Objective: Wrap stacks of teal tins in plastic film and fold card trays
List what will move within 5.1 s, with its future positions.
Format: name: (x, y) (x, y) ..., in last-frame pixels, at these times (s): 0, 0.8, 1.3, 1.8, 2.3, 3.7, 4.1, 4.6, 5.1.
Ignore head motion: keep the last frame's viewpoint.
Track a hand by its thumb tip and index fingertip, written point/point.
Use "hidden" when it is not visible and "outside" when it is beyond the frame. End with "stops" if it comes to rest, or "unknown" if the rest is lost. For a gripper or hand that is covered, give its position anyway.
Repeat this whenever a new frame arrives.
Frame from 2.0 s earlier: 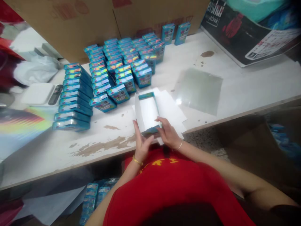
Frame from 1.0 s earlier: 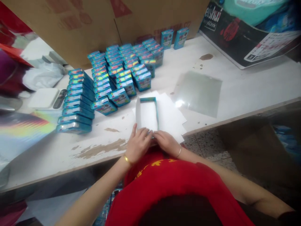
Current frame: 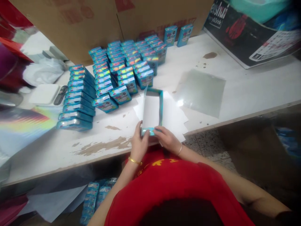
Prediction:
teal card tray: (152, 111) (138, 90) (145, 92) (134, 101) (156, 114) stops
left hand: (148, 129)/(143, 121) (143, 126)/(144, 130) unknown
right hand: (158, 136)/(152, 131) (153, 125)/(156, 122) (150, 125)/(156, 121) (153, 123)/(154, 118) (176, 115)/(174, 110) (171, 113)/(169, 111) stops

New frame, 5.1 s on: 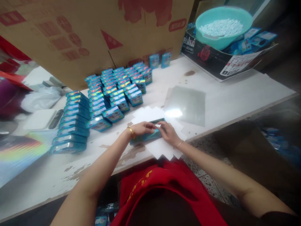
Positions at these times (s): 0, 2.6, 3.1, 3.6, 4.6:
teal card tray: (148, 131) hidden hidden (169, 109) (159, 128)
teal tin: (154, 61) (152, 62) (162, 62) (166, 56) (134, 102)
teal tin: (166, 60) (166, 60) (167, 62) (168, 60) (136, 105)
teal tin: (140, 86) (140, 86) (140, 86) (140, 86) (139, 109)
left hand: (155, 133)/(158, 131) (154, 59)/(152, 55) (168, 59)/(167, 52) (167, 61)/(167, 46) (139, 112)/(139, 93)

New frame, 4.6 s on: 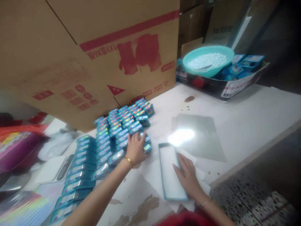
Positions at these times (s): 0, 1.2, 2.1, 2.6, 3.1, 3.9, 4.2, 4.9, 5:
teal card tray: (172, 171) (167, 176) (168, 172) (168, 185) (168, 178) (169, 175) (169, 170) stops
teal tin: (141, 139) (164, 143) stops
teal tin: (143, 142) (165, 150) stops
teal tin: (147, 146) (166, 159) stops
stack of three teal tins: (148, 109) (148, 109) (154, 98) (172, 191) (173, 189) (173, 183) (173, 179) (169, 178) (169, 179)
left hand: (147, 151)/(145, 131) (161, 120)/(151, 104) (158, 109)/(144, 87) (167, 212)/(162, 173) (173, 210)/(175, 172) (171, 200)/(177, 169) (180, 197)/(176, 166) (172, 189)/(175, 167) (170, 190)/(173, 168)
right hand: (175, 166)/(177, 153) (174, 171)/(177, 156) (176, 168)/(177, 154) (180, 176)/(177, 160) (181, 185)/(176, 169) (182, 183)/(180, 165) (181, 183)/(177, 166) stops

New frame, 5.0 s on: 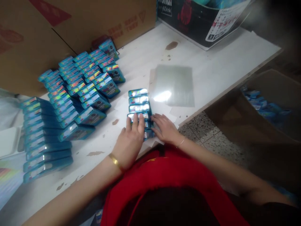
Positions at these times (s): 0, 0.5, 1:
teal card tray: (141, 118) (140, 118) (128, 115)
teal tin: (139, 100) (138, 100) (132, 98)
teal tin: (140, 109) (138, 109) (128, 105)
stack of three teal tins: (142, 126) (141, 126) (121, 121)
left hand: (144, 133)/(146, 115) (156, 142)/(148, 116) (127, 145)/(126, 124)
right hand: (152, 129)/(150, 117) (155, 131)/(151, 117) (160, 100)/(160, 94)

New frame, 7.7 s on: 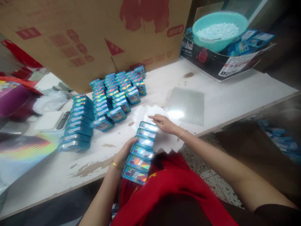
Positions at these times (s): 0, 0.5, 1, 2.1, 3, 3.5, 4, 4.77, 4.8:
teal card tray: (141, 155) (141, 148) stops
stack of three teal tins: (138, 164) (138, 158) stops
clear plastic film sleeve: (150, 117) (151, 113) (152, 111) (154, 108) (152, 106) (149, 108) (149, 109) (153, 105) (153, 105)
left hand: (140, 138)/(146, 137) (139, 133)/(141, 133) (141, 118)/(140, 120) (141, 116)/(141, 119) (139, 117)/(137, 122) (139, 120)/(136, 122) (136, 125)/(135, 126) (141, 118)/(141, 122) (141, 118)/(141, 121)
right hand: (153, 121)/(147, 118) (158, 122)/(151, 114) (163, 122)/(162, 125) (164, 120)/(163, 123) (156, 121)/(158, 127) (159, 124)/(161, 122) (158, 127)/(159, 132) (158, 126)/(157, 129) (158, 126)/(157, 129)

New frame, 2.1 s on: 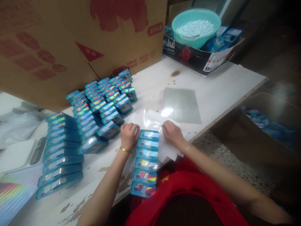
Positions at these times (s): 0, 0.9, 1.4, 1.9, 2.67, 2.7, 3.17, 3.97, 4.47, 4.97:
stack of three teal tins: (145, 177) (145, 177) (145, 177) (145, 177) (145, 177) (145, 177) (149, 184) (142, 176) stops
clear plastic film sleeve: (151, 116) (149, 115) (146, 117) (146, 118) (149, 112) (149, 112) (148, 111) (149, 122) (147, 120) (149, 119)
left hand: (139, 128)/(139, 130) (137, 130)/(136, 136) (137, 133)/(135, 137) (135, 139)/(135, 141) (139, 130)/(140, 133) (139, 129)/(140, 133) (137, 129)/(137, 130) (138, 135)/(139, 141) (136, 138)/(135, 133) (137, 132)/(137, 136)
right hand: (164, 127)/(164, 130) (158, 132)/(161, 137) (160, 133)/(161, 130) (160, 136)/(162, 141) (159, 134)/(159, 138) (159, 134)/(158, 138) (158, 136)/(156, 137) (159, 134)/(160, 134) (160, 139)/(156, 135) (160, 128)/(161, 131)

